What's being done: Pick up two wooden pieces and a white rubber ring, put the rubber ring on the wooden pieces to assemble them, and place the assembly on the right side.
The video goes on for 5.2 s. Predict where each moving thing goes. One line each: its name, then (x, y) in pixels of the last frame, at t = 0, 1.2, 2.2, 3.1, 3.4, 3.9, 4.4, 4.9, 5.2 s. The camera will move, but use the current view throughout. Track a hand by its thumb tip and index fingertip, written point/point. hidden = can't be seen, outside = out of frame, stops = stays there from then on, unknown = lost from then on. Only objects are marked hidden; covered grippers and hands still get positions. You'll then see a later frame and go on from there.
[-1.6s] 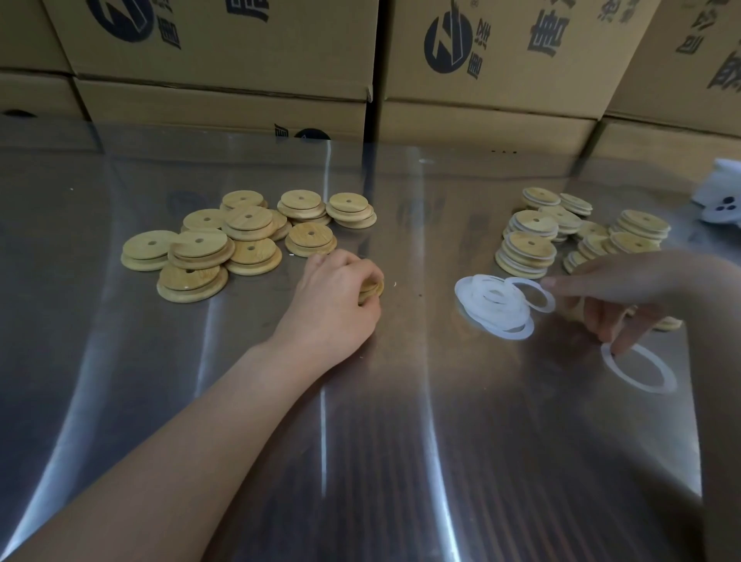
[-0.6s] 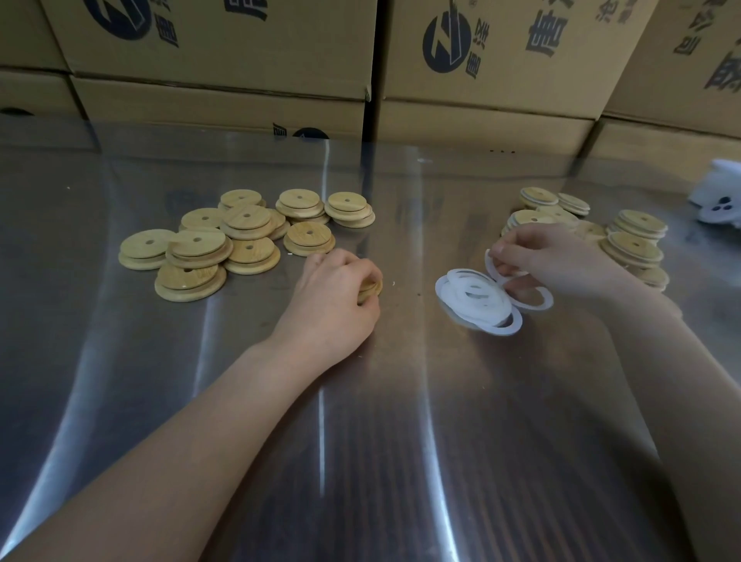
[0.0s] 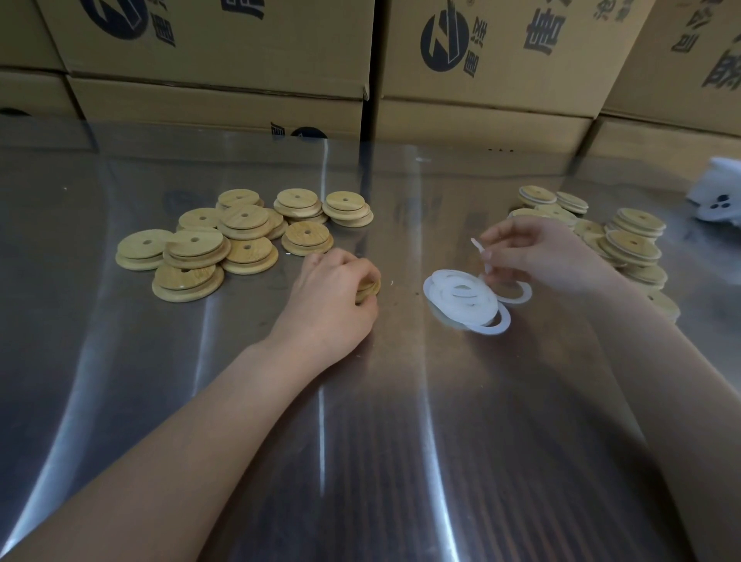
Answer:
round wooden lid with hole: (366, 286) (364, 275) (399, 272) (406, 276) (406, 276) (407, 273) (408, 279) (405, 274) (398, 268)
white rubber ring: (482, 251) (450, 252) (406, 271) (407, 274) (409, 279) (411, 278) (411, 280) (408, 275) (400, 268)
left hand: (369, 290)/(378, 276) (388, 289)/(353, 257) (400, 287)/(409, 244) (400, 265)/(408, 248) (393, 258)/(393, 260) (391, 258)/(381, 264) (394, 264)/(422, 247) (397, 263)/(414, 231) (391, 261)/(410, 227)
right hand: (483, 259)/(483, 246) (467, 232)/(453, 232) (422, 245)/(420, 250) (420, 247)/(420, 248) (419, 249)/(419, 249) (420, 246)/(419, 245) (423, 251)/(415, 246) (426, 248)/(426, 240) (423, 248)/(421, 244)

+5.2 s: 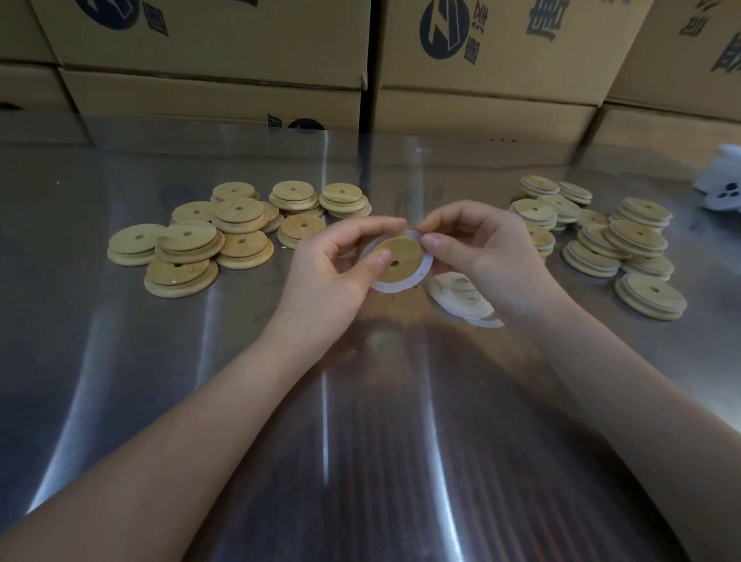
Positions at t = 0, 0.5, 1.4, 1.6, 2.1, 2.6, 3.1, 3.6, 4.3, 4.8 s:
round wooden lid with hole: (395, 261) (381, 259) (384, 264) (386, 264) (377, 270) (380, 267) (373, 263) (372, 257) (373, 239) (378, 258)
white rubber ring: (397, 261) (390, 269) (388, 269) (389, 270) (383, 278) (386, 275) (378, 268) (375, 264) (378, 241) (384, 263)
left hand: (388, 254)/(406, 218) (399, 260)/(402, 232) (378, 266)/(395, 218) (382, 268)/(399, 218) (395, 261)/(397, 246) (395, 261)/(400, 243) (393, 278)/(398, 248) (386, 273)/(393, 250) (385, 250)/(374, 227) (380, 252)/(397, 216)
right hand: (421, 240)/(418, 235) (411, 248)/(407, 239) (414, 252)/(416, 258) (416, 249)/(417, 254) (404, 259)/(400, 246) (412, 260)/(413, 255) (403, 266)/(399, 262) (398, 256)/(412, 254) (407, 240)/(412, 243) (414, 249)/(420, 258)

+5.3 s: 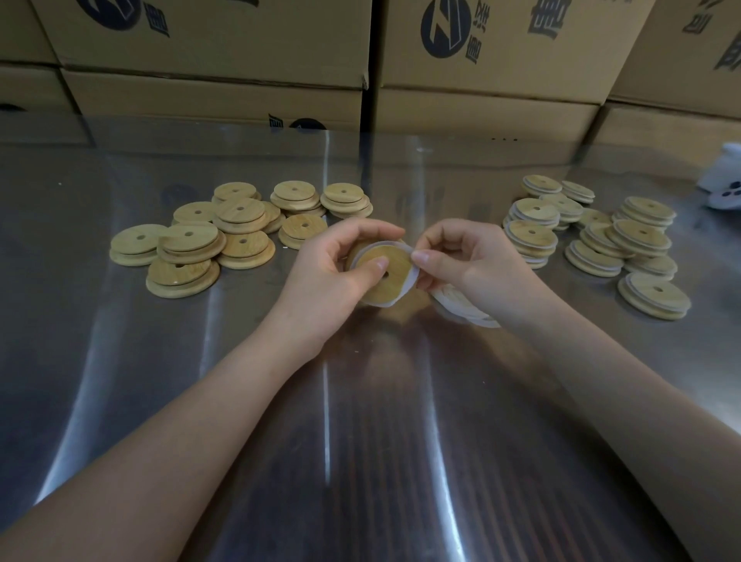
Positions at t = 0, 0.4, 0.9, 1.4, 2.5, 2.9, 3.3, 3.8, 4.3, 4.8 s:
round wooden lid with hole: (382, 272) (379, 282) (379, 270) (382, 270) (386, 274) (384, 276) (386, 281) (392, 281) (387, 257) (402, 242)
white rubber ring: (386, 272) (381, 285) (384, 273) (388, 274) (387, 277) (386, 278) (388, 283) (393, 284) (387, 257) (402, 242)
left hand: (385, 261)/(404, 232) (387, 278)/(404, 233) (394, 261)/(398, 238) (392, 258)/(402, 247) (395, 266)/(403, 254) (396, 269)/(404, 259) (402, 274)/(407, 264) (408, 272)/(412, 250) (376, 243)/(389, 219) (378, 254)/(379, 237)
right hand: (409, 254)/(414, 264) (396, 263)/(404, 270) (402, 250)/(403, 253) (415, 254)/(416, 260) (410, 256)/(411, 256) (408, 257)/(412, 261) (405, 258)/(407, 264) (414, 241)/(414, 242) (405, 256)/(400, 251) (422, 239)/(417, 240)

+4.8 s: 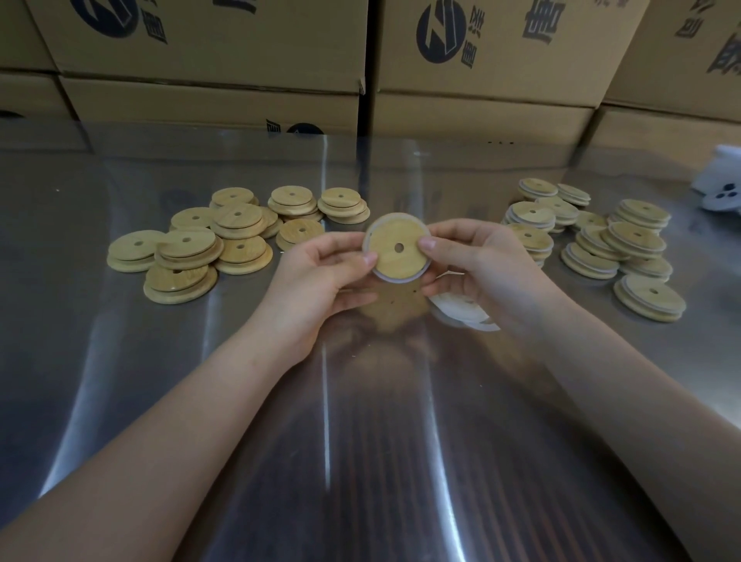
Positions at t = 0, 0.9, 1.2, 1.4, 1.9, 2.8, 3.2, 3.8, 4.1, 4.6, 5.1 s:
round wooden lid with hole: (398, 247) (528, 216) (537, 224) (534, 222) (531, 219) (536, 225) stops
white rubber ring: (398, 247) (529, 218) (537, 226) (534, 225) (531, 222) (536, 228) stops
round wooden lid with hole: (243, 255) (243, 255) (243, 255) (243, 255) (239, 248) (336, 273) (344, 276) (336, 274) (345, 270) (352, 266) (356, 270)
left hand: (374, 259)/(375, 242) (371, 271)/(386, 267) (347, 262)/(368, 256) (303, 252)/(319, 237) (312, 276)/(281, 253) (341, 272)/(339, 258) (348, 274)/(351, 258) (355, 278)/(326, 236) (366, 274)/(339, 234) (372, 274)/(350, 233) (371, 290)/(364, 223)
right hand: (418, 243)/(413, 245) (555, 215)/(542, 203) (564, 217)/(549, 210) (559, 218)/(543, 214) (556, 218)/(557, 207) (455, 268)/(445, 269) (452, 280)/(450, 279) (450, 269)/(456, 271) (451, 259)/(455, 260) (436, 290)/(443, 278) (433, 291)/(442, 285)

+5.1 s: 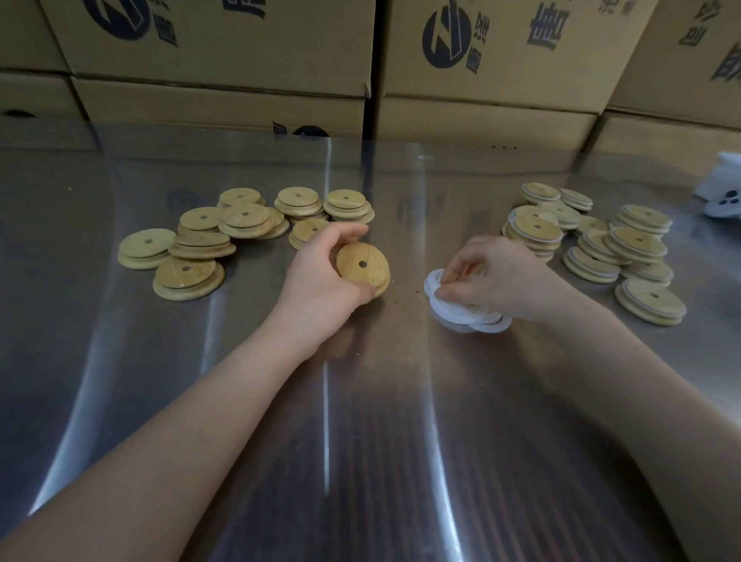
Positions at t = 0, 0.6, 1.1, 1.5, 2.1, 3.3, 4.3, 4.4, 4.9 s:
round wooden lid with hole: (362, 269) (366, 261) (366, 254) (368, 259) (366, 261) (400, 274) (403, 276) (401, 274) (400, 265)
white rubber ring: (454, 292) (452, 278) (454, 244) (425, 251) (412, 274) (403, 278) (406, 276) (405, 273) (405, 266)
left hand: (375, 290)/(369, 224) (374, 285)/(360, 238) (361, 253)/(361, 238) (365, 255)/(367, 240) (376, 237)/(368, 225) (396, 280)/(409, 249) (398, 281)/(412, 229) (397, 280)/(412, 231) (392, 269)/(411, 232)
right hand: (436, 292)/(445, 287) (453, 266)/(457, 275) (476, 219)/(474, 228) (448, 227)/(442, 236) (426, 244)/(424, 249) (411, 249)/(410, 253) (419, 241)/(420, 247) (419, 240)/(420, 246) (424, 238)/(424, 244)

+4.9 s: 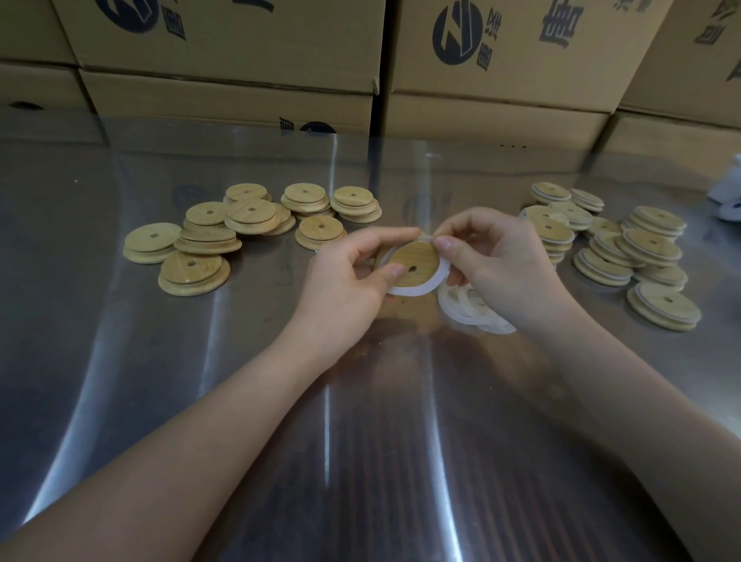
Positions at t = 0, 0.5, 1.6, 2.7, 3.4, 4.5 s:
round wooden lid with hole: (412, 264) (407, 261) (384, 262) (395, 256) (387, 262) (385, 261)
white rubber ring: (415, 265) (408, 261) (391, 269) (400, 263) (391, 268) (391, 266)
left hand: (400, 268)/(421, 231) (395, 262)/(413, 223) (403, 260)/(405, 244) (400, 272)/(395, 255) (403, 270)/(414, 242) (398, 257)/(410, 223)
right hand: (434, 237)/(435, 243) (430, 243)/(428, 235) (416, 259)/(411, 242) (429, 253)/(432, 254) (426, 265)/(422, 264) (414, 250)/(425, 253)

